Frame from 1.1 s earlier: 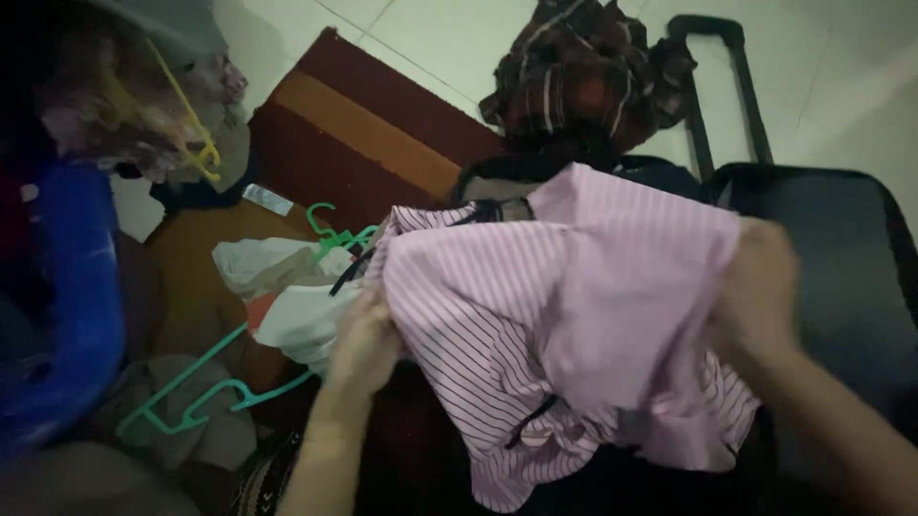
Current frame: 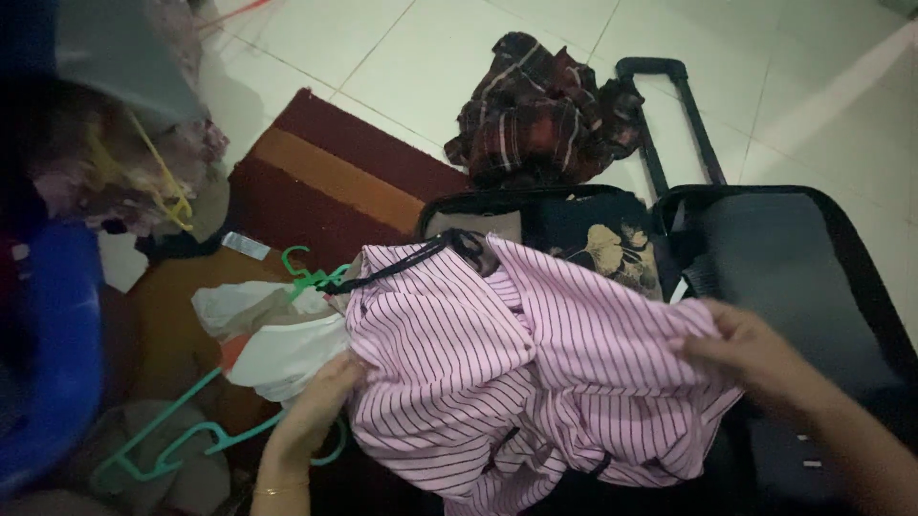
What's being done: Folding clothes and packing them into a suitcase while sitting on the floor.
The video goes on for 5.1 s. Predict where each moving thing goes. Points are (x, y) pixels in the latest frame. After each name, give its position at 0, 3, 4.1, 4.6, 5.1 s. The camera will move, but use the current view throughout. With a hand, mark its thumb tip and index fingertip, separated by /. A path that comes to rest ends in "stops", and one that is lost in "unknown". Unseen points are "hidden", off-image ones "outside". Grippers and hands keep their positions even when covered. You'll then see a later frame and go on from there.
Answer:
pink striped garment with black trim: (531, 365) (758, 378) (668, 421) (704, 328) (628, 327)
left hand: (371, 377)/(385, 368) (398, 164)/(401, 157) (326, 146)/(343, 100) outside (214, 349)/(223, 309)

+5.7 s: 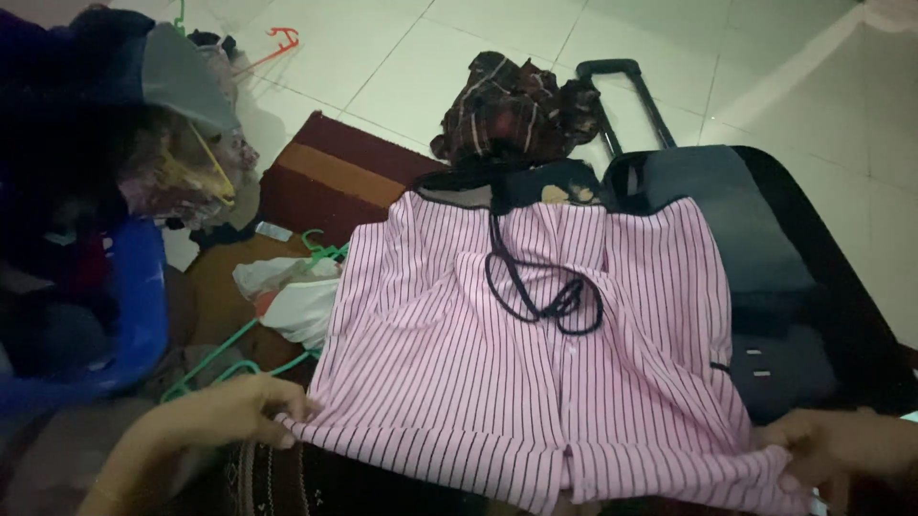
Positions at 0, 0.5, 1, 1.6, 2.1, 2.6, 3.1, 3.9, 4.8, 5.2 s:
pink striped garment with black trim: (534, 351) (534, 298) (538, 297) (518, 294) (586, 296) (599, 301) (600, 301) (606, 335) (559, 361) (572, 426)
left hand: (290, 436)/(296, 422) (362, 237)/(346, 221) (370, 318)/(368, 326) (353, 301)/(331, 286) (645, 409)/(644, 373) (491, 330)/(486, 327) (498, 341)/(500, 333) (602, 388)/(600, 367) (536, 372)/(539, 343) (545, 422)/(568, 397)
right hand: (778, 481)/(762, 477) (722, 266)/(730, 260) (613, 350)/(618, 313) (610, 386)/(600, 350) (672, 322)/(660, 324) (683, 310)/(691, 282) (537, 369)/(564, 302) (642, 391)/(608, 392) (599, 385)/(621, 317) (593, 433)/(562, 326)

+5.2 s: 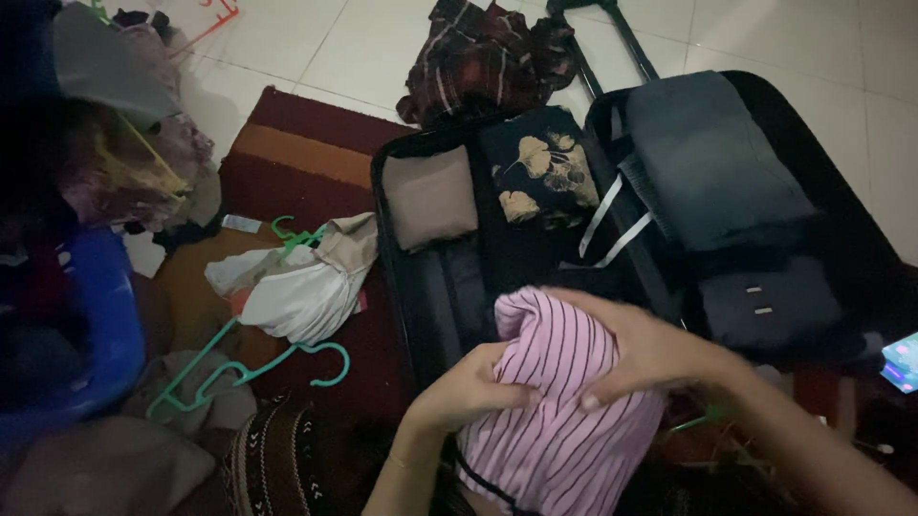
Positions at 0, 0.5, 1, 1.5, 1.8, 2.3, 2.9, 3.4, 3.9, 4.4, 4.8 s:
pink striped garment with black trim: (562, 401) (570, 350) (563, 330) (559, 335) (555, 341) (515, 322) (529, 217) (537, 177) (523, 158) (523, 184) (519, 181)
left hand: (532, 401)/(556, 370) (515, 337)/(487, 278) (526, 347)/(469, 301) (512, 347)/(519, 328) (509, 358)/(535, 336) (489, 343)/(497, 320) (494, 235)/(500, 216) (509, 186)/(501, 173) (517, 153)/(491, 118) (531, 195)/(514, 161) (528, 182)/(506, 150)
right hand: (585, 407)/(545, 295) (588, 348)/(591, 299) (597, 329)/(601, 284) (602, 327)/(596, 289) (605, 317)/(590, 295) (565, 322)/(551, 317) (585, 231)/(575, 218) (575, 183)/(572, 164) (536, 151)/(544, 100) (537, 194)/(540, 157) (542, 165)/(550, 149)

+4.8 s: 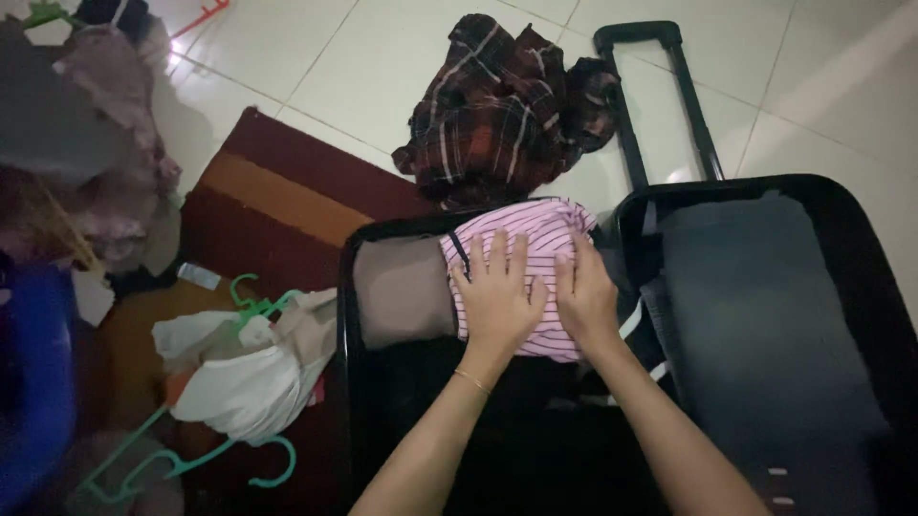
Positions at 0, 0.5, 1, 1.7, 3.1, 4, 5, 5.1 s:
white T-shirt with beige and orange sleeves: (251, 373) (251, 373) (251, 373) (242, 349) outside outside outside outside
bright green plastic hanger: (261, 304) (261, 304) (261, 304) (241, 261) outside outside (557, 488) (543, 487)
yellow plastic hanger: hidden hidden hidden hidden (537, 379) (518, 384) stops
left hand: (538, 278)/(517, 234) (437, 345)/(404, 298) (270, 377)/(225, 352) (206, 349)/(195, 350) outside outside (443, 504)/(449, 493) outside/(463, 507)
right hand: (559, 256)/(572, 232) (518, 266)/(555, 222) (317, 397)/(322, 336) (313, 408)/(309, 369) outside/(751, 509) outside outside/(540, 481) outside/(521, 495)

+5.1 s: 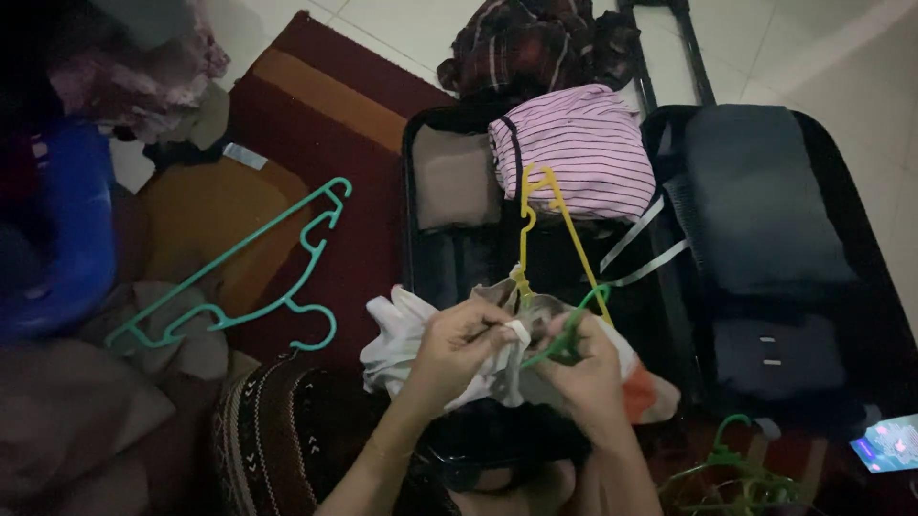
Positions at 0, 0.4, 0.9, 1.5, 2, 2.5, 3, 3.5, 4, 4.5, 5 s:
white T-shirt with beige and orange sleeves: (502, 358) (501, 353) (482, 350) (501, 368) (487, 366) (452, 349) stops
bright green plastic hanger: (567, 333) (618, 329) (543, 311) (741, 320) (580, 253) (535, 256) (712, 293) (854, 379) outside outside outside
yellow plastic hanger: (552, 236) (552, 236) (552, 236) (552, 236) (552, 236) (535, 229) (745, 269) outside outside outside outside
teal plastic hanger: (247, 275) (247, 275) (247, 275) (247, 275) (247, 275) (254, 262) (269, 215) (882, 344) outside (864, 497) (810, 493)
left hand: (505, 329)/(508, 324) (478, 304)/(479, 289) (448, 290)/(457, 288) (490, 361)/(494, 346) (441, 326)/(447, 314) (338, 247)/(307, 232) (316, 224)/(311, 217) (729, 375)/(743, 358) outside (758, 371)/(763, 348) (730, 367)/(734, 335)
right hand: (533, 358)/(552, 329) (632, 324)/(654, 330) (545, 337)/(548, 324) (823, 328)/(826, 319) (618, 245)/(610, 237) (572, 259)/(586, 249) (716, 316)/(716, 322) (802, 398)/(792, 363) outside (832, 486)/(856, 492) outside

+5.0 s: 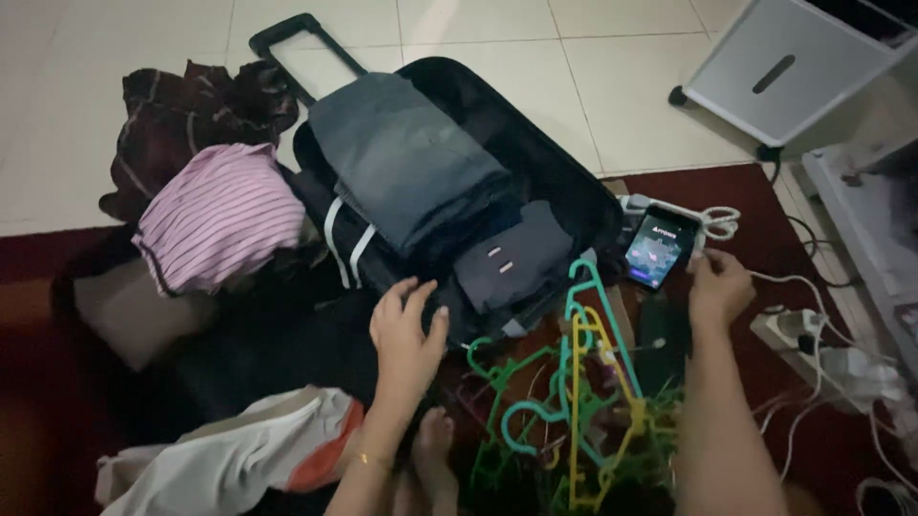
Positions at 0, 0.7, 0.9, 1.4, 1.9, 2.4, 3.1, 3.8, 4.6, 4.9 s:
white T-shirt with beige and orange sleeves: (237, 459) (237, 459) (237, 459) (269, 442) (256, 433) (314, 394) (322, 337) (306, 351) (299, 397) (276, 430)
left hand: (443, 312)/(430, 284) (451, 334)/(429, 302) (417, 327)/(393, 296) (257, 421)/(219, 392) (229, 419)/(231, 396) (172, 433)/(179, 405) (303, 409)/(273, 367) (259, 420)/(264, 392) (214, 434)/(213, 413) (131, 477)/(126, 457)
right hand: (692, 251)/(705, 249) (695, 228)/(700, 215) (670, 244)/(687, 232) (342, 381)/(334, 357) (327, 371)/(324, 371) (446, 278)/(441, 273) (419, 293)/(422, 274) (288, 489)/(295, 408) (359, 405)/(356, 395) (421, 363)/(403, 337)

